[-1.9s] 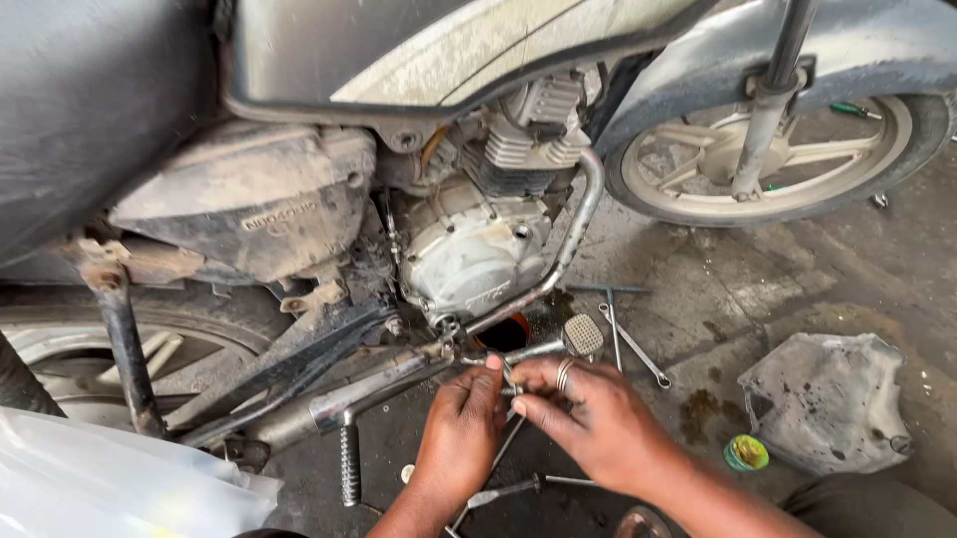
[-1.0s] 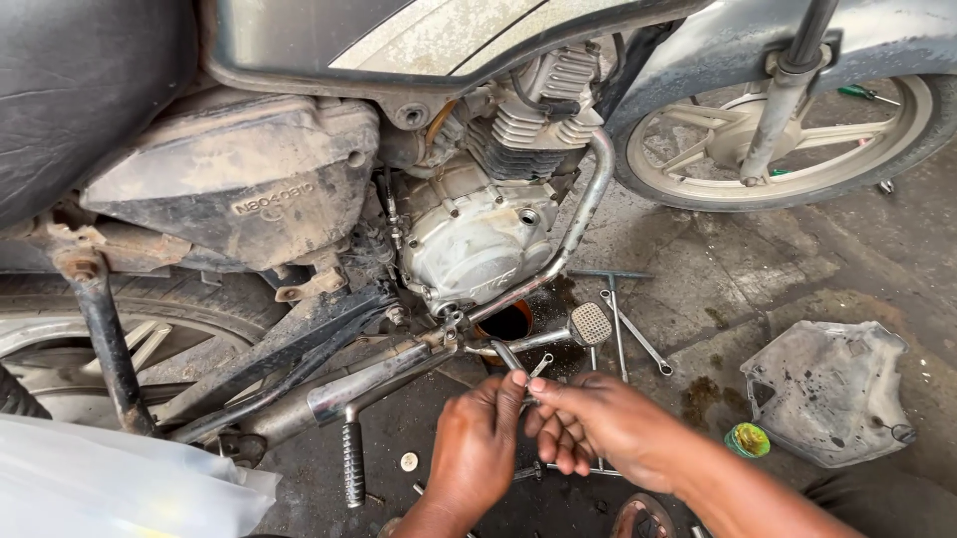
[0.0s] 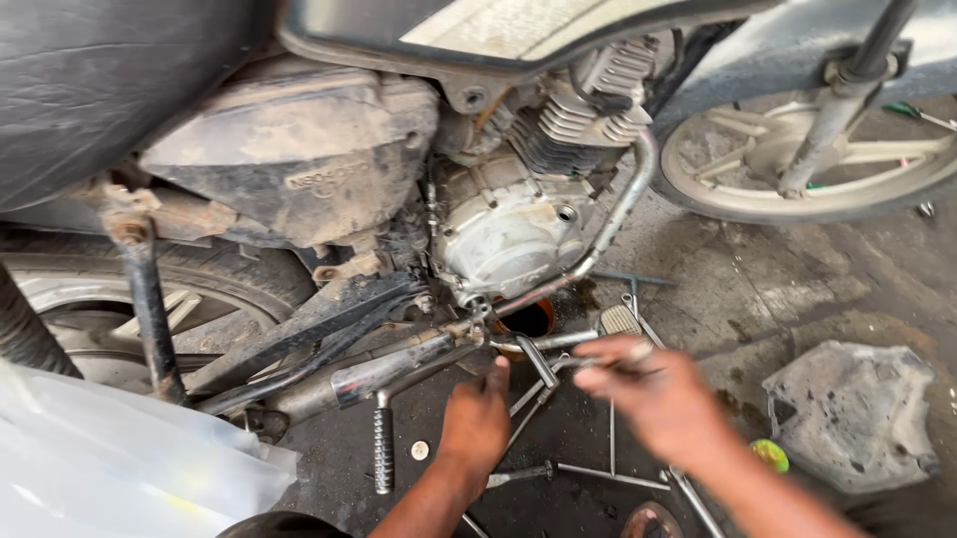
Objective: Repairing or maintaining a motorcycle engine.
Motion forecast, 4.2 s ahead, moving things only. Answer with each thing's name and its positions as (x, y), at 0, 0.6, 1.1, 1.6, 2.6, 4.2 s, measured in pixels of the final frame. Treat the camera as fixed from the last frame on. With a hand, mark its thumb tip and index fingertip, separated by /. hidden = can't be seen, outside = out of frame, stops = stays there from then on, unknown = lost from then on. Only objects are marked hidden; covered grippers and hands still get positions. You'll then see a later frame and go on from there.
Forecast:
metal bolt: (585, 362) (571, 368) (680, 256) (636, 342) hidden hidden
left hand: (506, 359)/(514, 391) (547, 352)/(550, 391) unknown
right hand: (584, 382)/(576, 364) (582, 382)/(573, 356) (705, 272)/(699, 260) (646, 342)/(649, 347) (592, 355)/(588, 381) (573, 320)/(579, 318)

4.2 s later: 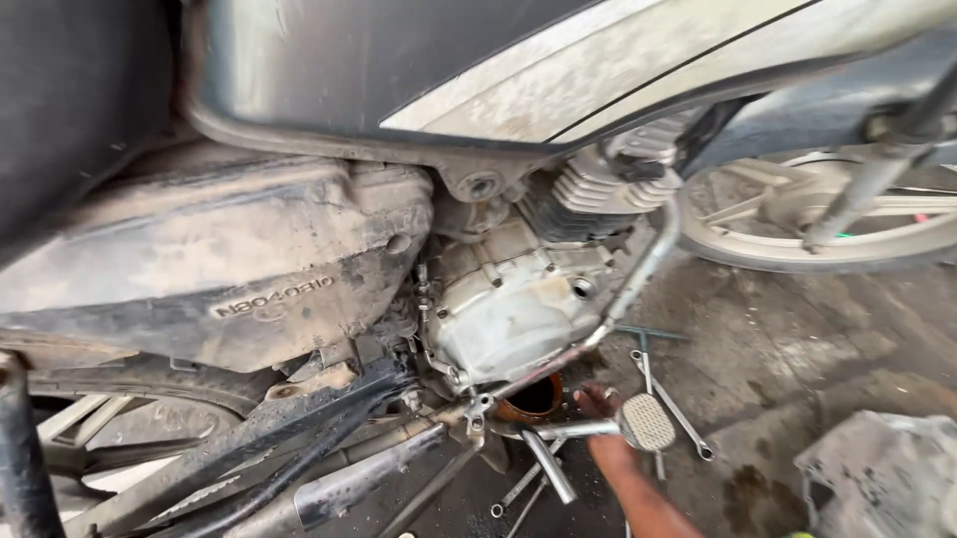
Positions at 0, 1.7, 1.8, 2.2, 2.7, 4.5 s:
right hand: (577, 397)/(583, 392) (663, 440)/(658, 458) (709, 432)/(698, 444) (498, 431)/(507, 407) (452, 442)/(461, 421) (429, 447)/(471, 453)

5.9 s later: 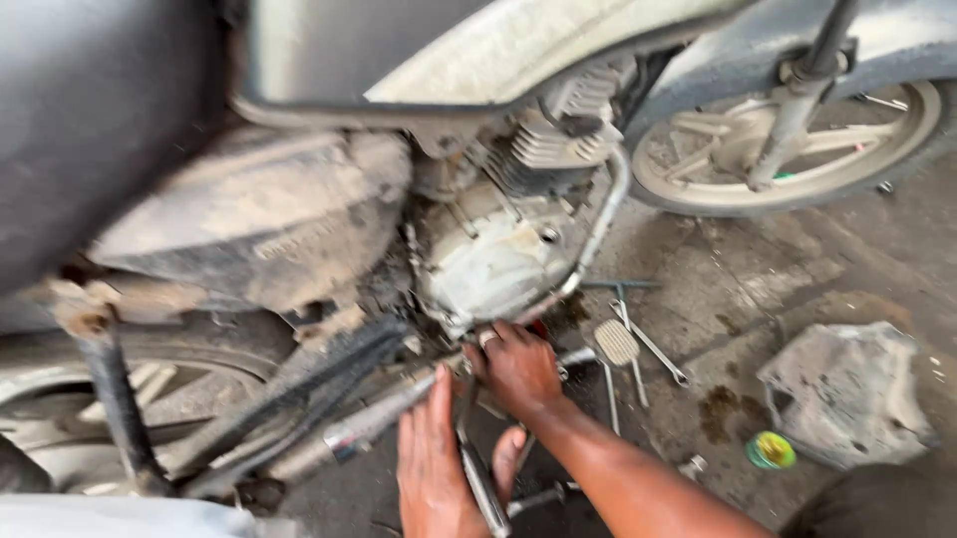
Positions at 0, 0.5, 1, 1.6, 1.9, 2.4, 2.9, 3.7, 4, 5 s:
chrome kick-start lever with ribbed pedal: (464, 424) (490, 341) (509, 282) (525, 269) stops
left hand: (517, 430)/(429, 367) (623, 311)/(592, 253) (592, 220)/(535, 191) (543, 296)/(501, 227) (481, 363)/(452, 345) (527, 389)/(481, 365) (521, 370)/(490, 382) (520, 362)/(479, 369) (499, 350)/(480, 351) (488, 349)/(478, 338)
right hand: (458, 348)/(480, 337) (664, 295)/(663, 289) (712, 287)/(706, 286) (683, 292)/(676, 286) (661, 295)/(656, 283) (588, 281)/(597, 212) (545, 257)/(536, 206) (609, 247)/(618, 195) (622, 243)/(631, 196) (664, 244)/(660, 231)

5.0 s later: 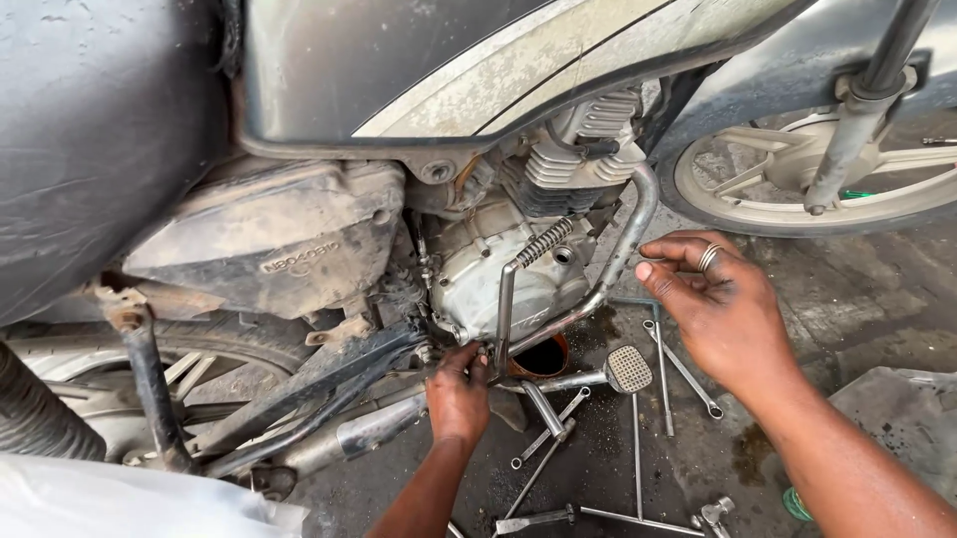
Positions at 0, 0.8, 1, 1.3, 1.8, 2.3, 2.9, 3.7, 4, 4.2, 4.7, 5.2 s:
right hand: (645, 274)/(645, 259) (641, 279)/(641, 266) (641, 278)/(642, 266) (643, 277)/(641, 267) (644, 277)/(643, 266) (649, 277)/(651, 269) (661, 267)/(664, 262) stops

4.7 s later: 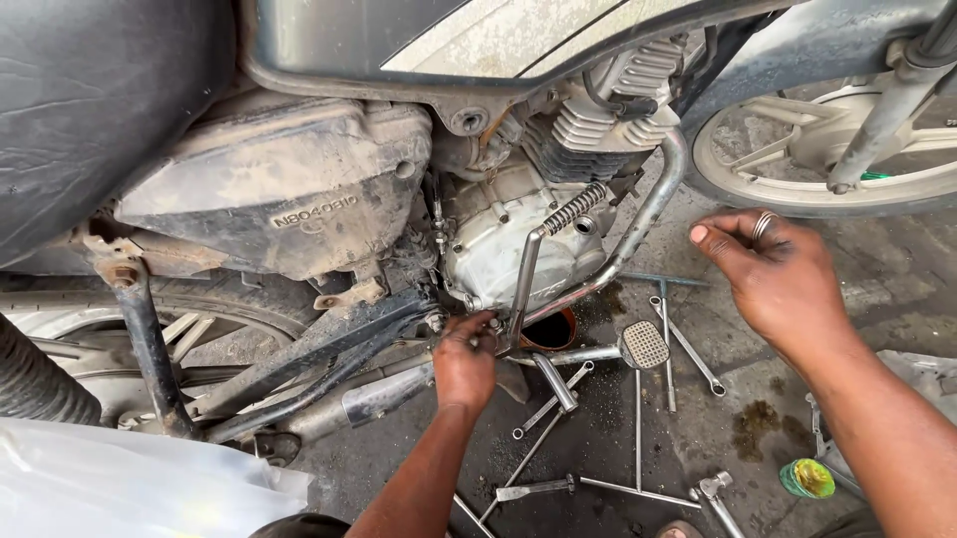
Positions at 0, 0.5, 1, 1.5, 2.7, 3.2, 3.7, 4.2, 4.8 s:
right hand: (699, 237)/(703, 232) (698, 234)/(700, 231) (698, 235)/(700, 230) (698, 237)/(700, 234) (683, 241)/(683, 237) (679, 246)/(679, 244) (682, 244)/(683, 243) (690, 236)/(690, 234) (696, 235)/(695, 234)

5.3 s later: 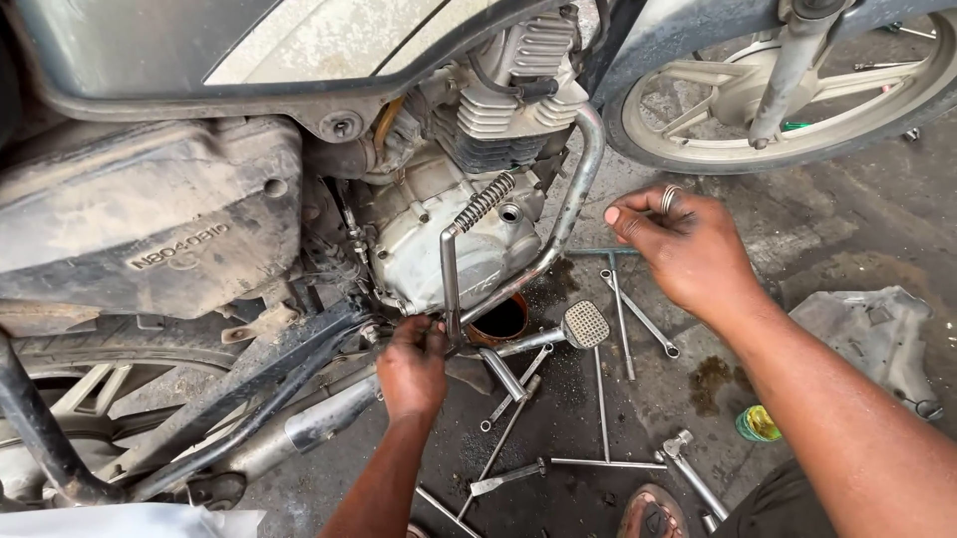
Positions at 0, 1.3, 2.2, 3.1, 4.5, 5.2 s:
purple cloth rag: hidden hidden hidden outside (565, 393) (484, 413)
left hand: (438, 332)/(431, 325) (435, 324)/(430, 326) (446, 347)/(432, 329) (477, 536)/(474, 460) (507, 385)/(583, 376) (624, 335)/(513, 252)
right hand: (615, 218)/(616, 219) (612, 217)/(615, 218) (545, 382)/(542, 368) outside (561, 397)/(558, 351) (610, 313)/(609, 297)

